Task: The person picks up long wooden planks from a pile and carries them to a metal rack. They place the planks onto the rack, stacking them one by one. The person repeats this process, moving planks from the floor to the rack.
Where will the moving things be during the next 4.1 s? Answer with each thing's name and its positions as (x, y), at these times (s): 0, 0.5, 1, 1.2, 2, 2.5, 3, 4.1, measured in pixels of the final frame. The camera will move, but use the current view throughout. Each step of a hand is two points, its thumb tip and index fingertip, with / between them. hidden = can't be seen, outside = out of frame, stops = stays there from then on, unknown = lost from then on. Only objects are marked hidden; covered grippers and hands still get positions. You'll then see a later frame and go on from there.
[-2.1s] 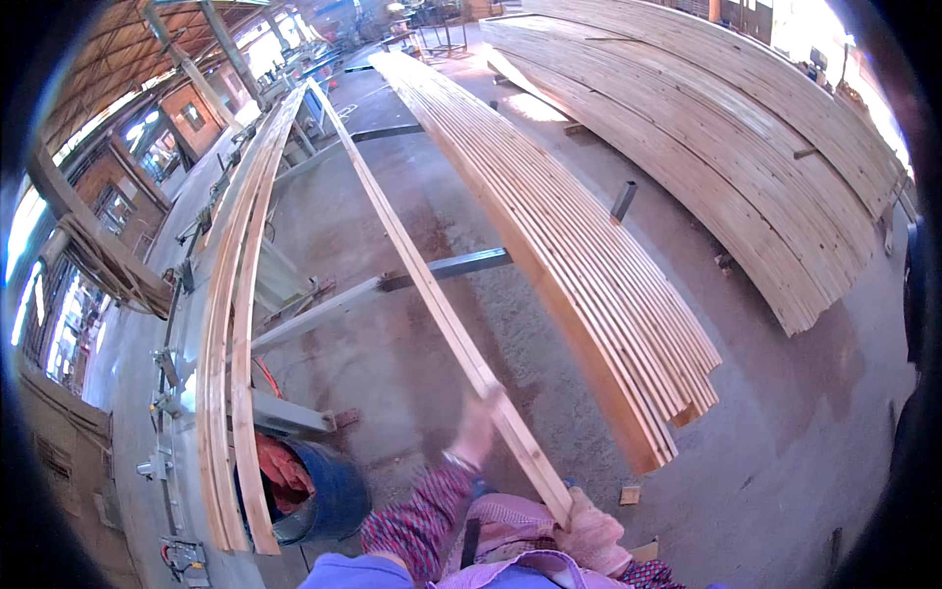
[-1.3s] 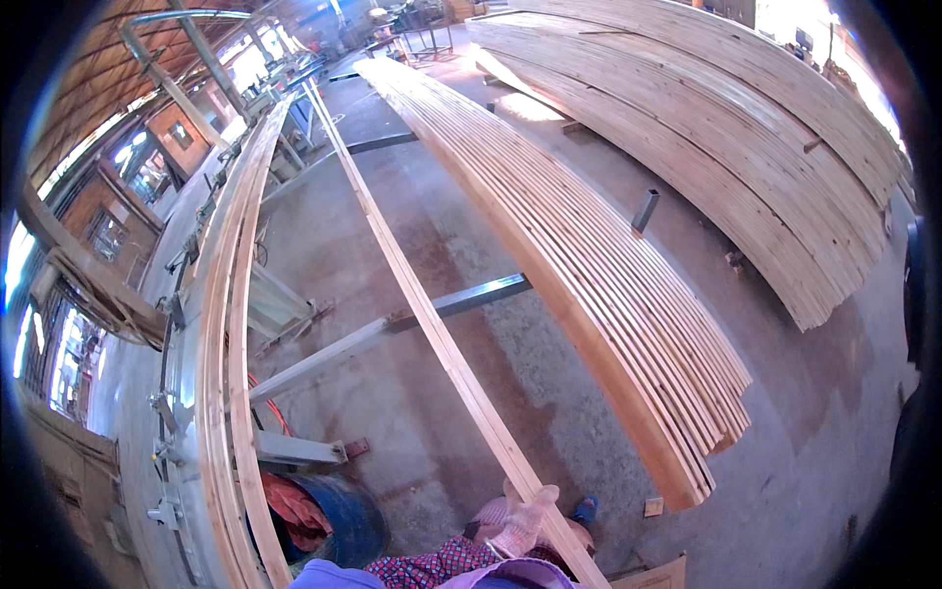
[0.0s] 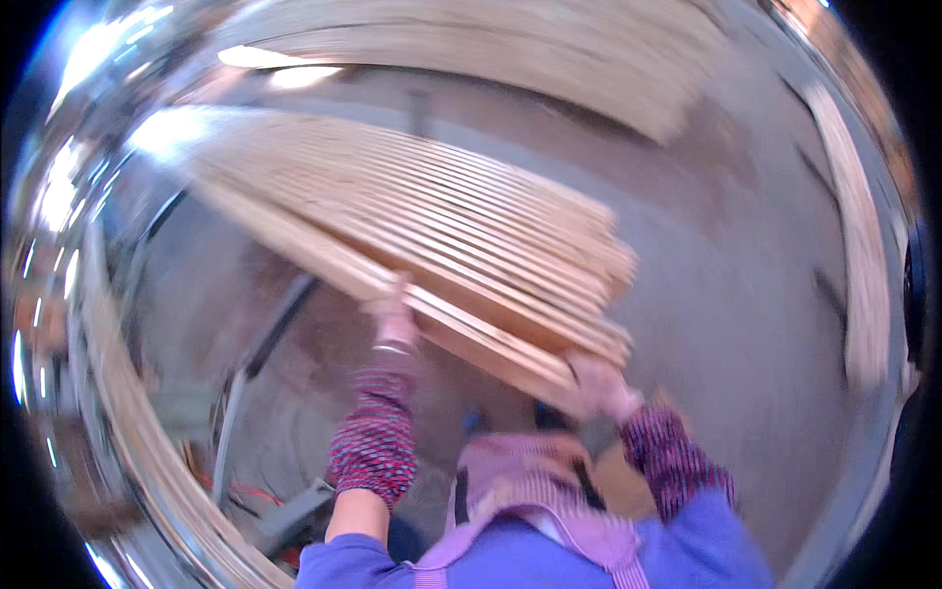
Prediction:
pair of long wooden planks: (331, 265) (353, 266) (374, 266) (368, 260) (333, 246) stops
pair of long wooden planks: hidden hidden hidden hidden (208, 472) (208, 472) (209, 479) (303, 401)
left hand: (406, 275)/(386, 282) (386, 254)/(388, 258) (411, 251)/(416, 258) (410, 251)/(416, 258) (468, 332)/(433, 338) (324, 562)/(304, 568) outside (460, 463)/(474, 446)
right hand: (552, 387)/(562, 362) (612, 359)/(584, 356) (631, 345)/(602, 343) (625, 326)/(586, 326) (632, 317)/(597, 315) (559, 407)/(551, 418) outside (540, 503)/(534, 469)

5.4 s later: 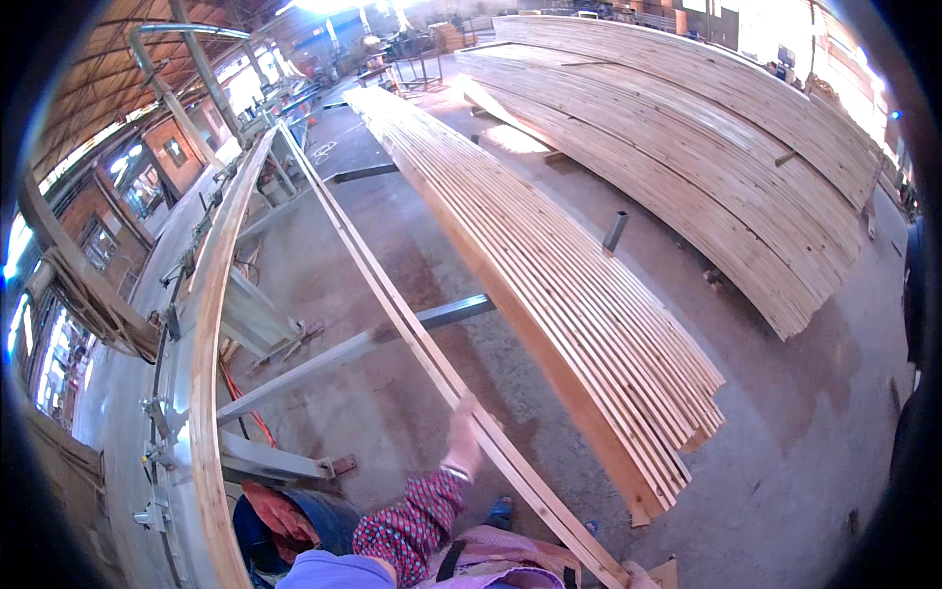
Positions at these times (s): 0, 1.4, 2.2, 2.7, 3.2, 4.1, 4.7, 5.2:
pair of long wooden planks: (412, 331) (488, 308) (508, 342) (500, 336) (504, 332) (495, 305) stops
pair of long wooden planks: hidden hidden hidden hidden hidden (340, 427) (341, 412) (341, 398)
left hand: (466, 396)/(480, 405) (539, 341)/(538, 343) (566, 385)/(555, 385) (561, 380)/(550, 383) (565, 381)/(557, 382) (389, 535)/(334, 511) (425, 523)/(384, 496) (422, 512)/(444, 508)
right hand: (586, 573)/(606, 556) (613, 529)/(642, 519) (648, 490)/(626, 491) (615, 485)/(616, 497) (593, 491)/(623, 501) (509, 541)/(499, 539) (451, 544)/(470, 536) (446, 568)/(464, 540)

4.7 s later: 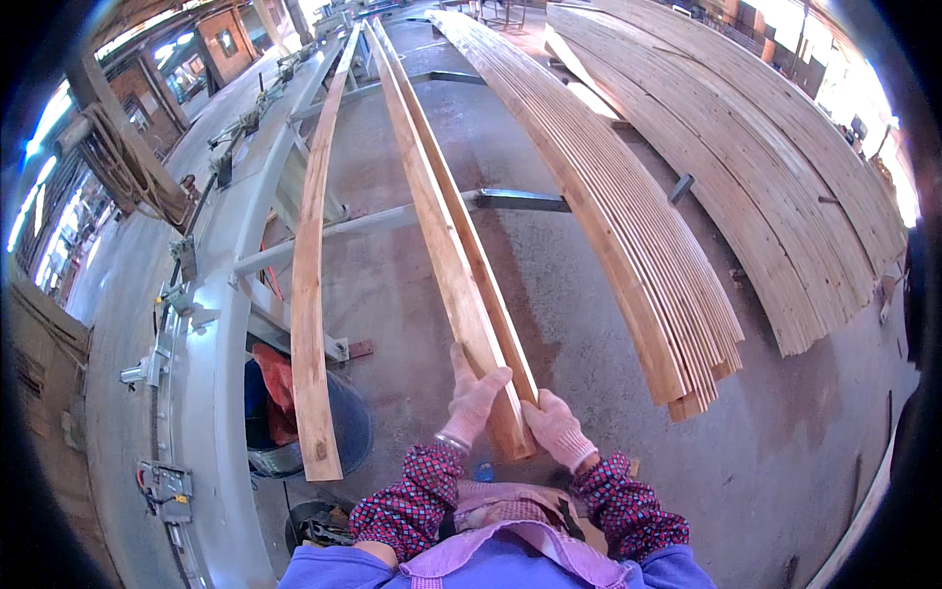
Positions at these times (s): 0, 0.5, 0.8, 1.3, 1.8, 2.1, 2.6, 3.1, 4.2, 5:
pair of long wooden planks: (449, 243) (457, 228) (500, 225) (540, 192) (543, 191) (562, 189) (598, 232) (595, 230) (577, 212) (577, 212)
single long wooden plank: (308, 258) (308, 258) (308, 258) (308, 258) (308, 258) (308, 258) (308, 258) (308, 258) (308, 258) (435, 208)
left hand: (507, 372)/(455, 347) (497, 365)/(510, 371) (501, 269)/(501, 278) (577, 310)/(562, 311) (560, 239)/(551, 251) (573, 225)/(561, 239) (614, 278)/(583, 273) (604, 271)/(595, 273) (422, 357)/(383, 331) (500, 417)/(500, 410)
right hand: (522, 402)/(533, 403) (516, 427)/(535, 400) (597, 474)/(608, 449) (663, 500)/(669, 486) (621, 456)/(639, 440) (636, 413)/(656, 404) (649, 405)/(674, 395) (647, 401)/(662, 413) (632, 440)/(629, 435) (518, 418)/(519, 421)

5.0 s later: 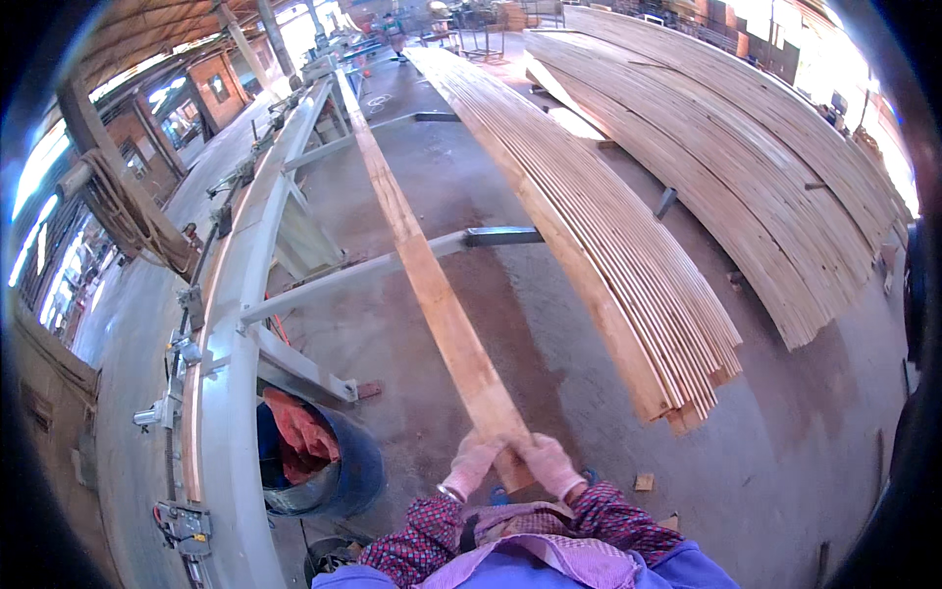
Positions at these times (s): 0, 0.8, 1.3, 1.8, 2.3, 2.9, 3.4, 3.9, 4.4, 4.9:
single long wooden plank: (415, 258) (478, 256) (485, 256) (523, 251) (507, 259) (516, 263) hidden hidden hidden hidden
bundle of wooden planks: hidden hidden hidden hidden hidden hidden (580, 262) (542, 223) (542, 227) (564, 221)
left hand: (500, 444)/(500, 438) (574, 422)/(560, 403) (566, 376)/(541, 357) (598, 323)/(558, 302) (589, 315)/(560, 316) (610, 334)/(569, 320) (608, 331)/(565, 320) (557, 333)/(577, 340) (558, 346)/(588, 345) (560, 311)/(574, 311)
right hand: (516, 444)/(519, 447) (616, 503)/(611, 516) (599, 470)/(588, 491) (623, 422)/(608, 440) (632, 430)/(615, 436) (641, 434)/(641, 439) (678, 396)/(652, 394) (677, 392)/(635, 394) (674, 392)/(641, 398) (669, 392)/(641, 399)

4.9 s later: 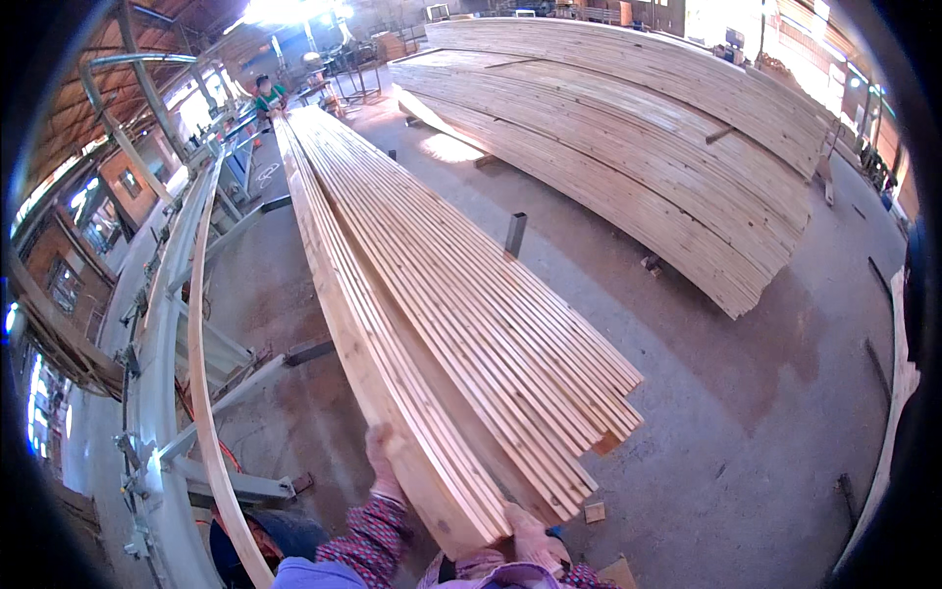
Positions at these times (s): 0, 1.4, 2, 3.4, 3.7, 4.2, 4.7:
bundle of wooden planks: (358, 331) (687, 165) (749, 127) (747, 118) (746, 125) (733, 113) (703, 92)
left hand: (380, 426)/(406, 415) (703, 197)/(696, 207) (767, 159)/(770, 168) (763, 166)/(756, 169) (769, 148)/(757, 161) (748, 161)/(742, 159) (716, 319)/(706, 324)
right hand: (515, 499)/(491, 503) (776, 285)/(765, 278) (823, 208)/(813, 212) (802, 182)/(805, 174) (800, 179)/(805, 167) (798, 179)/(803, 168) (745, 202)/(738, 196)

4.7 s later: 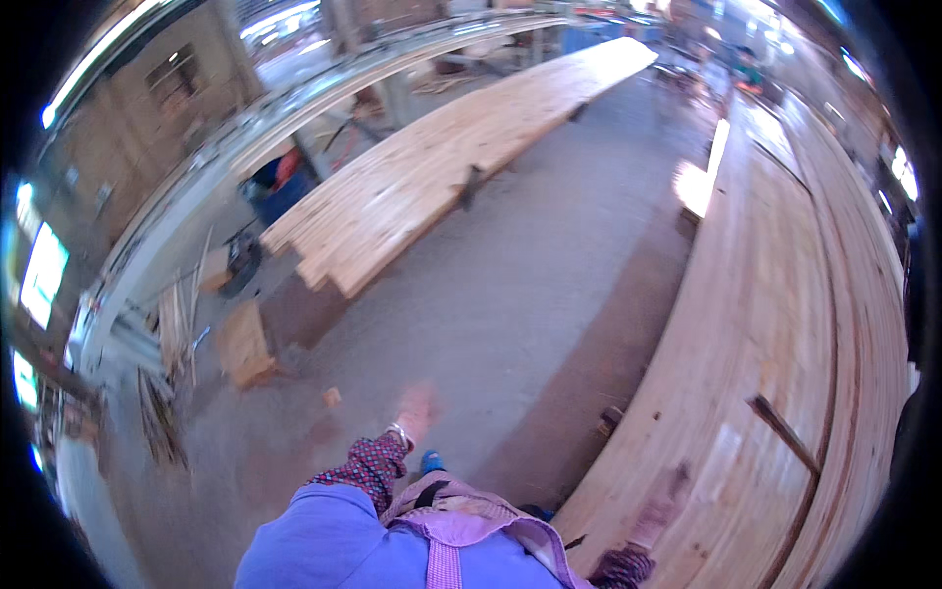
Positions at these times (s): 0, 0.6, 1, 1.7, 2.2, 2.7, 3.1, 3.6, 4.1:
bundle of wooden planks: hidden (373, 141) (373, 141) (353, 139) (330, 101) (334, 100) (332, 101) (327, 102) (345, 107)
left hand: (446, 396)/(445, 388) (294, 323)/(303, 323) (246, 258)/(252, 260) (345, 225)/(358, 240) (318, 188)/(332, 202) (317, 187)/(332, 203) (321, 186)/(336, 203) (317, 179)/(335, 196) (321, 142)/(343, 157)
right hand: (672, 491)/(686, 479) (359, 334)/(370, 330) (312, 289)/(313, 281) (321, 251)/(319, 259) (298, 227)/(294, 233) (301, 232)/(299, 235) (305, 231)/(298, 235) (305, 226)/(297, 228) (305, 201)/(291, 199)

